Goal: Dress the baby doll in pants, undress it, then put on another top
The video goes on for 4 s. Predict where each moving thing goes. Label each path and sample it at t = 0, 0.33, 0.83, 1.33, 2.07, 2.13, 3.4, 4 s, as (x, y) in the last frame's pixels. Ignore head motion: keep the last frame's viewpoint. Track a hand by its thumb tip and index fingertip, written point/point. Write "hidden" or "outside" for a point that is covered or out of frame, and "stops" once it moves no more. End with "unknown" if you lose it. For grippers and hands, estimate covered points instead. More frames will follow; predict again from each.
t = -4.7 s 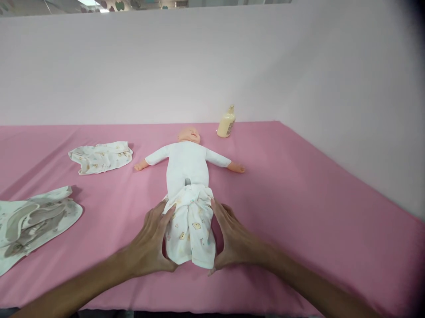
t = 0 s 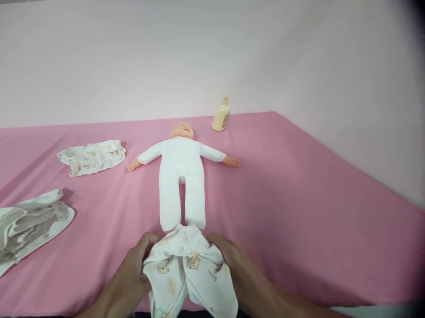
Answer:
white bear-print baby pants: (189, 267) (188, 269) (192, 275) (192, 277) (188, 215) (192, 216) (157, 179) (200, 125)
left hand: (172, 261)/(162, 255) (174, 266)/(161, 260) (173, 288)/(163, 273) (122, 252)/(163, 242) (160, 142)/(151, 131) (160, 140)/(151, 131) unknown
right hand: (201, 268)/(209, 267) (203, 268)/(206, 264) (205, 275)/(203, 262) (299, 217)/(225, 225) (241, 177)/(255, 170) (247, 177)/(256, 164) (197, 122)/(221, 109) outside

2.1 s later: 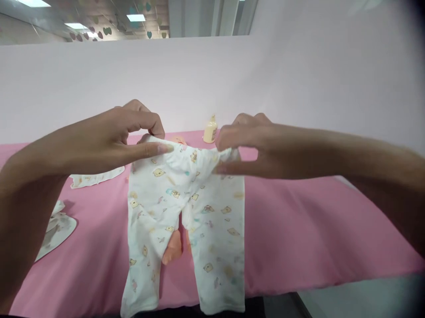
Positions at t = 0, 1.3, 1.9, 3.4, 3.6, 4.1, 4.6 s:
white bear-print baby pants: (186, 203) (162, 175) (189, 140) hidden (229, 137) (247, 145) (200, 161)
left hand: (163, 150)/(155, 144) (113, 111)/(108, 120) (140, 108)/(133, 118) unknown
right hand: (222, 174)/(229, 166) (186, 139)/(203, 129) (203, 74)/(239, 76) unknown

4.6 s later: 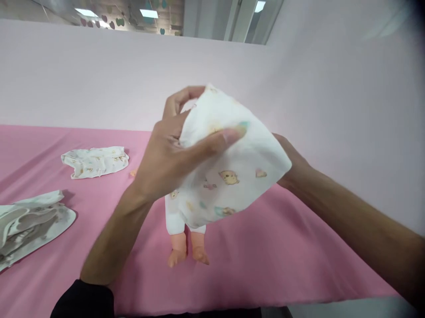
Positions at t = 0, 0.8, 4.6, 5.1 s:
white bear-print baby pants: (226, 163) (202, 174) (100, 163) (100, 163)
white green-print baby top: (32, 224) (32, 224) (1, 246) outside
left hand: (243, 134)/(231, 134) (224, 143)/(204, 128) (22, 226)/(12, 215) outside
right hand: (243, 139)/(248, 149) (211, 157)/(209, 148) unknown

